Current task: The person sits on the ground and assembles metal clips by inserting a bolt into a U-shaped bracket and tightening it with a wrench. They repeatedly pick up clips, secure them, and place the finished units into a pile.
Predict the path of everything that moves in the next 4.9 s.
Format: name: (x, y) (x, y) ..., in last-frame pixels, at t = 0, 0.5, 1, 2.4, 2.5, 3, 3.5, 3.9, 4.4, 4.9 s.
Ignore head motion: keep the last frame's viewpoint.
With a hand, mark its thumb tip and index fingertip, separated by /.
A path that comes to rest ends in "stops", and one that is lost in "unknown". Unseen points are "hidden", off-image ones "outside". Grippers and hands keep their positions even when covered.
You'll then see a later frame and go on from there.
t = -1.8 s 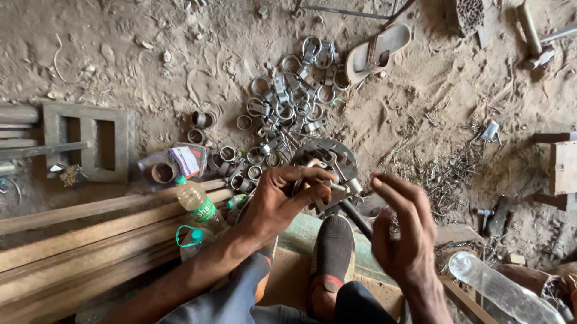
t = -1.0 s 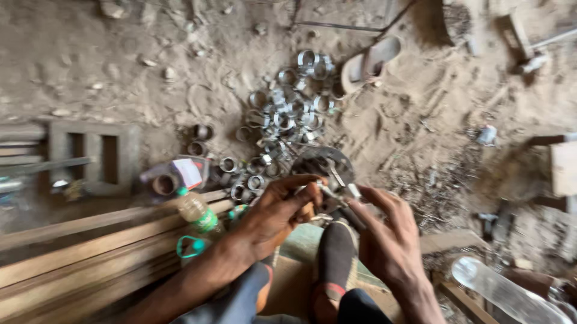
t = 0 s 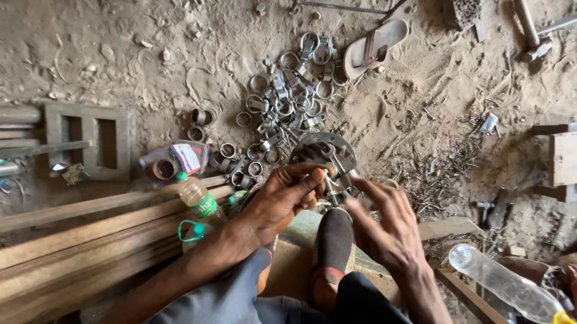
steel bolt with nut: (329, 186) (330, 178) (335, 186) (336, 195) (337, 195) (325, 195) (323, 193) (327, 193) (327, 196) (303, 190)
U-shaped steel ring clamp: (301, 177) (297, 175) (305, 155) (309, 155) (311, 157) (297, 152) (298, 154) (301, 155) (302, 154) (274, 151)
left hand: (317, 178)/(330, 176) (320, 174)/(325, 164) (336, 183)/(338, 166) (336, 223)/(340, 175) (338, 224)/(341, 174) (326, 215)/(326, 168) (325, 219)/(327, 170) (331, 221)/(328, 171) (328, 212)/(327, 166) (301, 211)/(304, 166)
right hand: (365, 196)/(355, 183) (362, 193)/(349, 178) (338, 199)/(340, 194) (360, 199)/(382, 213) (354, 201)/(376, 212) (359, 179)/(379, 204) (340, 197)/(361, 211) (338, 199)/(364, 214) (359, 178)/(383, 206) (317, 186)/(343, 211)

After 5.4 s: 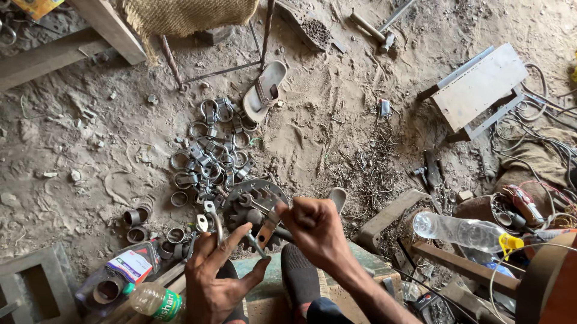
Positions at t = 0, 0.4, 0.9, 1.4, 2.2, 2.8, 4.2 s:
steel bolt with nut: (256, 244) (254, 244) (275, 226) (271, 220) (276, 221) (278, 219) (279, 228)
U-shaped steel ring clamp: (213, 221) (208, 221) (228, 209) (221, 206) (226, 205) (228, 203) (232, 210)
left hand: (264, 264)/(246, 222) (264, 259)/(241, 222) (286, 242)/(262, 205) (286, 239)/(256, 201) (289, 240)/(258, 201) (292, 242)/(261, 201) (290, 247)/(267, 208)
right hand: (276, 215)/(300, 232) (274, 214)/(296, 227) (293, 219)/(293, 205) (313, 215)/(292, 194) (307, 229)/(279, 204) (308, 225)/(283, 205) (284, 232)/(286, 209)

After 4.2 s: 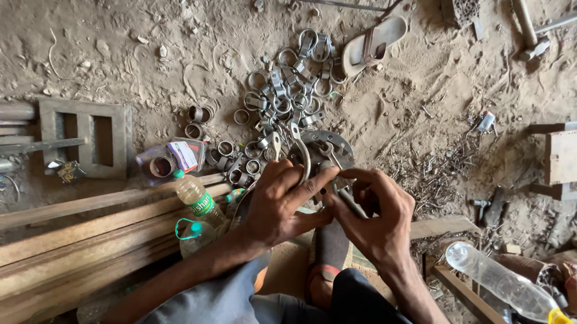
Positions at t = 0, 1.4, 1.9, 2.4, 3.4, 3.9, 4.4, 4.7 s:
steel bolt with nut: (332, 191) (328, 193) (320, 187) (316, 187) (315, 183) (293, 167) (287, 165) (312, 182)
U-shaped steel ring clamp: (298, 151) (293, 155) (279, 151) (276, 150) (286, 144) (259, 128) (254, 124) (288, 143)
left hand: (333, 213)/(334, 166) (328, 211)/(333, 179) (319, 197)/(320, 166) (317, 197)/(314, 165) (314, 197)/(315, 159) (292, 181)/(290, 142) (289, 181)/(285, 139) (310, 198)/(312, 158)
right hand: (334, 197)/(347, 177) (326, 196)/(332, 191) (392, 206)/(351, 206) (405, 200)/(334, 197) (378, 177)/(334, 184) (414, 174)/(359, 194) (423, 172)/(386, 195) (378, 170)/(352, 204)

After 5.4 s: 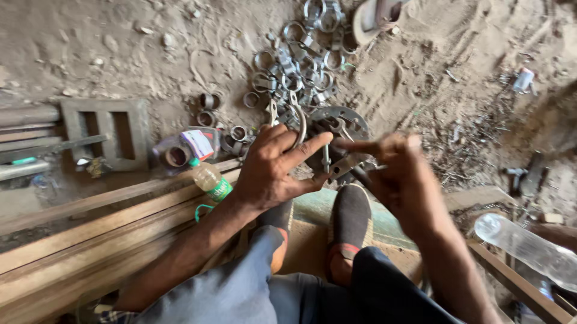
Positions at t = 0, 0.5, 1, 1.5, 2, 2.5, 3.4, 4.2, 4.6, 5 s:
steel bolt with nut: (326, 158) (328, 160) (328, 163) (330, 165) (325, 164) (323, 173) (321, 177) (311, 171) (307, 172) (304, 169)
U-shaped steel ring clamp: (294, 119) (295, 116) (294, 119) (297, 118) (289, 122) (298, 133) (308, 146) (308, 153) (303, 177) (311, 161)
left hand: (328, 179)/(326, 131) (328, 181)/(329, 133) (329, 182)/(330, 135) (329, 182)/(332, 137) (326, 182)/(324, 137) (318, 178)/(311, 161) (311, 168)/(301, 171) (298, 149)/(288, 175) (298, 150)/(294, 178) (299, 165)/(298, 179)
right hand: (429, 137)/(392, 156) (415, 149)/(395, 179) (429, 134)/(392, 158) (438, 141)/(399, 145) (365, 164)/(348, 150) (341, 182)/(341, 173) (330, 187)/(329, 175) (333, 195)/(320, 176) (328, 204)/(316, 185) (324, 188)/(315, 172)

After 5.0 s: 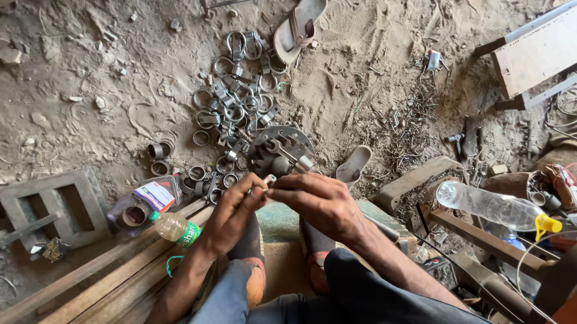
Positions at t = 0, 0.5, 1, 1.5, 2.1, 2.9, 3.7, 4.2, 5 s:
steel bolt with nut: (263, 190) (249, 188) (264, 175) (229, 159) (186, 156) (233, 156) hidden hidden hidden
U-shaped steel ring clamp: (269, 181) (264, 183) (232, 160) (249, 170) (205, 204) (256, 208) (271, 160) (272, 158) (286, 161)
steel clip with holed tabs: (302, 167) (302, 167) (302, 167) (302, 167) (302, 167) (318, 170) (258, 205) (254, 206) (267, 204)
left hand: (258, 188)/(262, 201) (235, 180)/(244, 206) (263, 176)/(253, 175) (222, 165)/(234, 181) (175, 160)/(189, 178) (223, 163)/(229, 172) (231, 139)/(251, 153) (238, 141)/(257, 155) (265, 138)/(276, 150)
right hand: (287, 202)/(272, 191) (292, 189)/(289, 178) (363, 146)/(352, 131) (353, 152)/(337, 144) (322, 158)/(307, 158) (317, 167)/(306, 150) (307, 196)/(300, 163) (307, 195)/(307, 165) (314, 188)/(317, 171)

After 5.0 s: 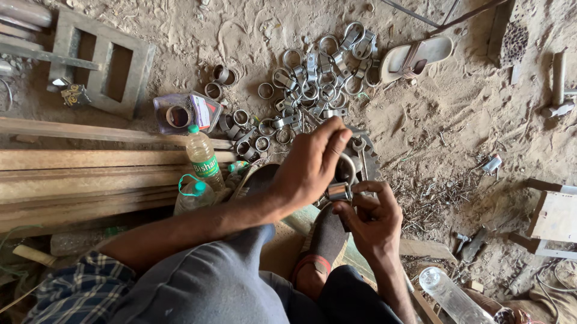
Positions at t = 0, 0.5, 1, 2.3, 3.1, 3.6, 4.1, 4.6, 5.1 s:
steel bolt with nut: hidden hidden hidden (349, 166) (343, 173) (337, 172) (336, 178) (336, 182) (344, 178)
U-shaped steel ring clamp: (347, 165) (346, 164) (349, 163) (370, 150) (353, 158) (352, 154) (353, 155) (354, 155) (348, 156)
steel clip with holed tabs: (340, 194) (344, 199) (361, 186) (379, 172) (372, 178) (369, 177) (369, 177) (363, 182) (372, 182)
left hand: (346, 134)/(343, 150) (337, 132)/(337, 149) (344, 147)/(339, 154) (344, 180)/(351, 172) (338, 176)/(341, 167) (336, 178)/(339, 166) (336, 183)/(323, 177) (337, 186)/(332, 185) (324, 185)/(335, 178)
right hand: (342, 202)/(354, 189) (348, 205)/(357, 191) (372, 186)/(365, 177) (377, 180)/(386, 172) (364, 182)/(372, 174) (359, 184)/(367, 174) (358, 186)/(368, 175) (350, 195)/(367, 181) (361, 190)/(368, 178)

